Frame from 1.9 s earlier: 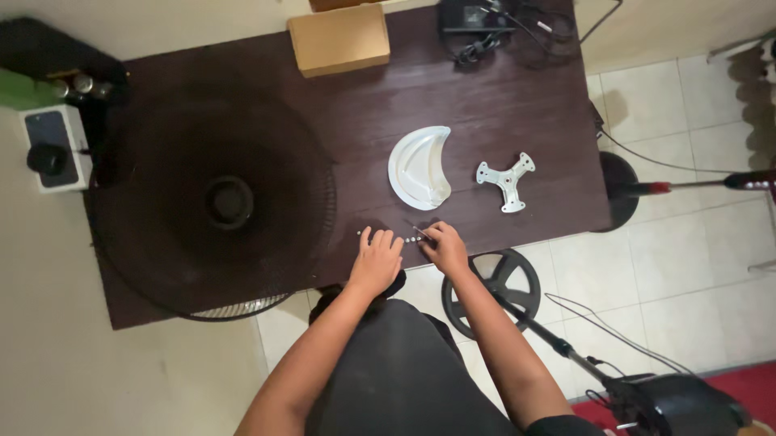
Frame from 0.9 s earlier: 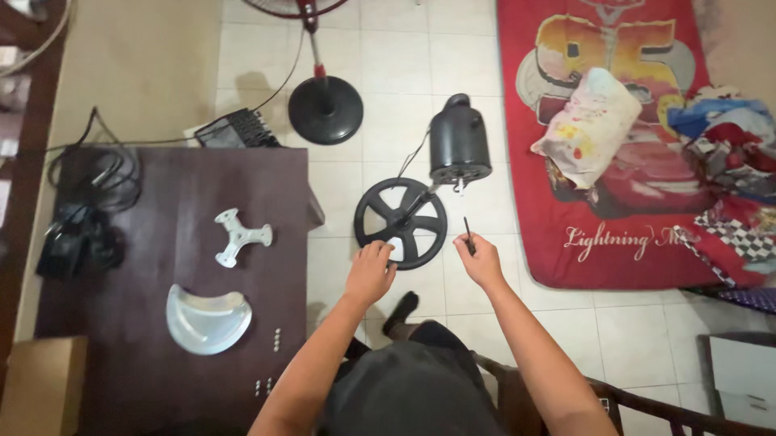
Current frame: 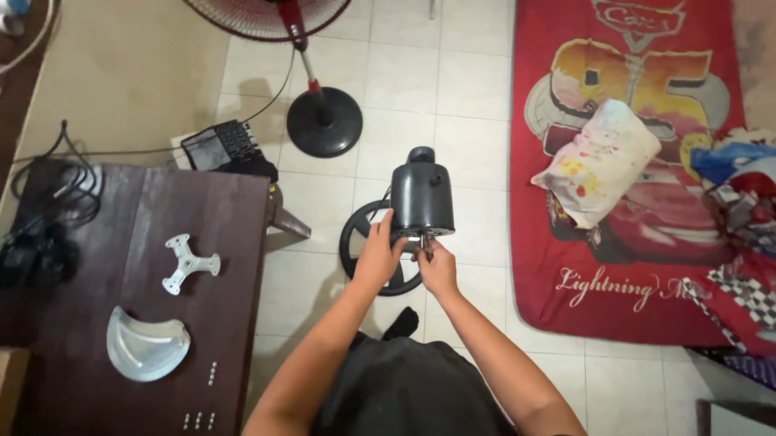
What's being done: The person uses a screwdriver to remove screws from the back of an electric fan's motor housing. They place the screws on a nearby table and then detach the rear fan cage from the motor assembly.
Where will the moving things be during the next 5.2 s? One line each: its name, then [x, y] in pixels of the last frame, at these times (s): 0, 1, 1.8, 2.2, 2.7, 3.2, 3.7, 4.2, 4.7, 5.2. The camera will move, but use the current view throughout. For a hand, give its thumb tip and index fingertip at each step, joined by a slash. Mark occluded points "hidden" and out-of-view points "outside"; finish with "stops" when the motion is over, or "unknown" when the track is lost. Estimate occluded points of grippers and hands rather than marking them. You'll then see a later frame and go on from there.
screwdriver with amber handle: [428, 248] [440, 282] [433, 272] [432, 271] [432, 269] [433, 267] [434, 266] [429, 263] [431, 278] [429, 278]
left hand: [405, 241]/[388, 211] [422, 237]/[439, 210] [415, 244]/[430, 213] stops
right hand: [420, 250]/[417, 252] [433, 293]/[433, 288] [427, 281]/[431, 253] [426, 280]/[430, 253] [427, 281]/[432, 253] [426, 280]/[432, 253] [427, 276]/[431, 254] [430, 268]/[430, 282] [430, 272]/[419, 284] [433, 277]/[416, 286]

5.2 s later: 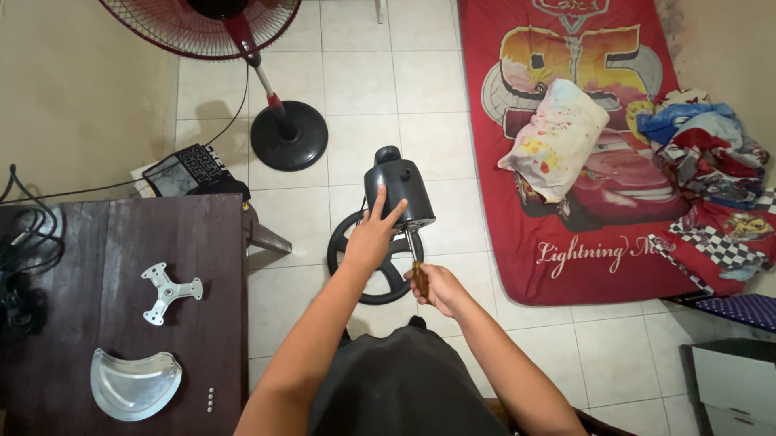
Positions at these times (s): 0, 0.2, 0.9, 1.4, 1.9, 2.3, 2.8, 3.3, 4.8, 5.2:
left hand: [394, 233]/[406, 201] [394, 234]/[406, 202] [393, 235]/[405, 201] [394, 235]/[405, 202] [390, 237]/[389, 230] [404, 240]/[410, 242] [405, 229]/[414, 229] stops
right hand: [420, 264]/[405, 275] [421, 268]/[414, 274] [419, 269]/[416, 272] [422, 267]/[414, 274] [426, 268]/[415, 269] [424, 263]/[422, 271] [421, 265]/[424, 266] [422, 268]/[422, 274] [425, 266]/[415, 274] [418, 268]/[422, 277]

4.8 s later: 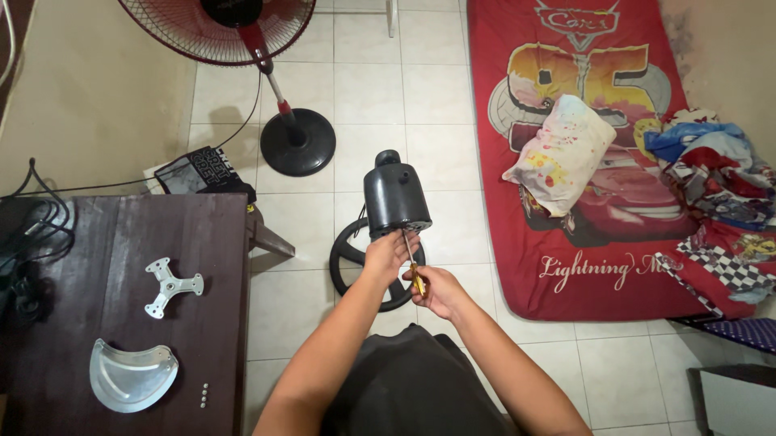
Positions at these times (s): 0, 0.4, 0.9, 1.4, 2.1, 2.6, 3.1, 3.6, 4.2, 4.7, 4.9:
screwdriver with amber handle: [413, 266] [413, 269] [426, 269] [309, 333] outside outside outside outside [206, 352] [375, 285] [401, 279]
small silver screw: hidden hidden [395, 258] [323, 318] [229, 397] [207, 409] hidden hidden [151, 430] stops
left hand: [398, 232]/[406, 232] [402, 232]/[405, 234] [387, 258]/[392, 257] [308, 336]/[314, 330] [198, 435]/[204, 428] outside/[179, 435] outside outside [205, 375]/[197, 362] [328, 284]/[320, 273] [351, 266]/[338, 232]
right hand: [420, 267]/[409, 274] [413, 268]/[416, 277] [418, 280]/[425, 285] [307, 340]/[298, 336] outside outside outside outside [198, 367]/[205, 357] [368, 297]/[373, 299] [396, 294]/[393, 290]

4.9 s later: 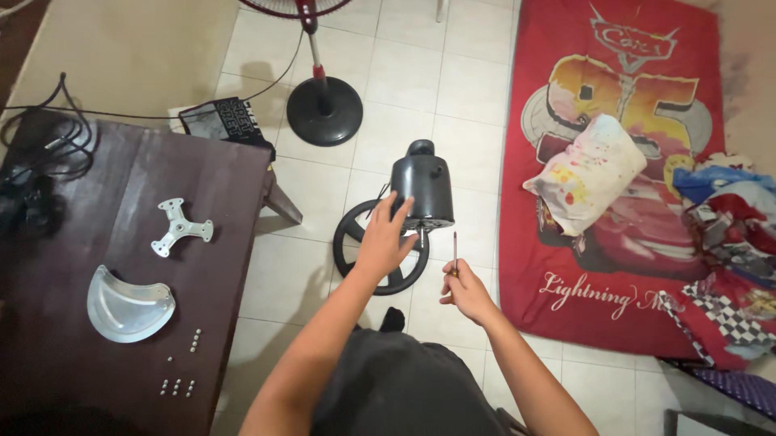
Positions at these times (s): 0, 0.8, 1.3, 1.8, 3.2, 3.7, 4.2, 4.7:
screwdriver with amber handle: [455, 262] [443, 257] [442, 254] [443, 254] [437, 255] stops
left hand: [415, 237]/[411, 198] [425, 223]/[438, 202] [425, 219]/[440, 199] [426, 218]/[441, 198] [414, 220]/[440, 202] stops
right hand: [447, 276]/[443, 271] [434, 266]/[440, 237] [434, 262]/[440, 234] [435, 261]/[441, 233] [433, 254]/[432, 269] [431, 263]/[432, 270] [433, 263]/[429, 268] [440, 258]/[427, 261]

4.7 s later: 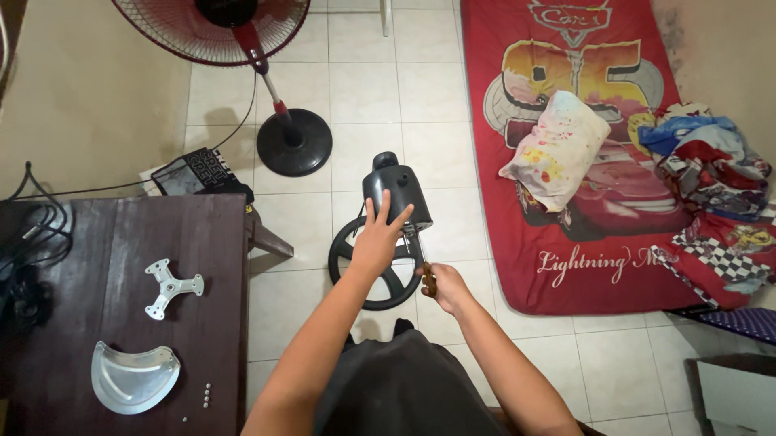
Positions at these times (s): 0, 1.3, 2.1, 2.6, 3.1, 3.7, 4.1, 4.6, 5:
screwdriver with amber handle: [426, 268] [429, 264] [433, 264] [432, 261] [434, 265] [435, 265] [435, 267] [431, 270] [326, 333]
small silver screw: hidden hidden hidden hidden hidden hidden hidden [403, 285] [332, 323]
left hand: [398, 235]/[412, 207] [412, 234]/[418, 232] [411, 233]/[417, 231] [409, 234]/[415, 233] [416, 233]/[416, 232] [415, 233]/[415, 233] [417, 237]/[419, 237] [404, 286]/[407, 283] [323, 340]/[326, 333]
right hand: [429, 264]/[418, 270] [430, 266]/[434, 271] [436, 263]/[432, 271] [427, 266]/[435, 270] [434, 266]/[435, 271] [432, 267]/[437, 272] [433, 276]/[439, 276] [418, 284]/[421, 286] [322, 348]/[313, 344]

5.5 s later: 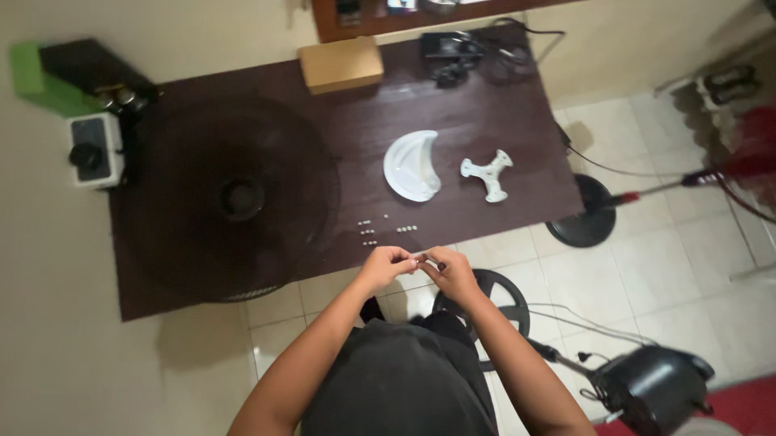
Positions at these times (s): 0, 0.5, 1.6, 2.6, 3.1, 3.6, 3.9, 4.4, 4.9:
screwdriver with amber handle: [433, 262] [389, 201] [369, 186] [502, 312] [546, 404] [570, 419] [573, 412] [576, 409] [578, 407]
small silver screw: [416, 257] [377, 212] hidden [369, 196] [369, 196] [369, 196] [369, 196] hidden hidden
left hand: [413, 262]/[413, 264] [370, 212]/[374, 206] [353, 195]/[351, 187] [468, 288]/[473, 285] [571, 372]/[607, 364] [596, 392]/[644, 408] [595, 384]/[637, 401] [599, 385]/[641, 401] [601, 387]/[641, 402]
right hand: [418, 266]/[419, 258] [386, 207]/[384, 203] [369, 188]/[371, 186] [494, 298]/[490, 296] [539, 400]/[536, 410] [561, 422]/[581, 414] [563, 413]/[583, 407] stops

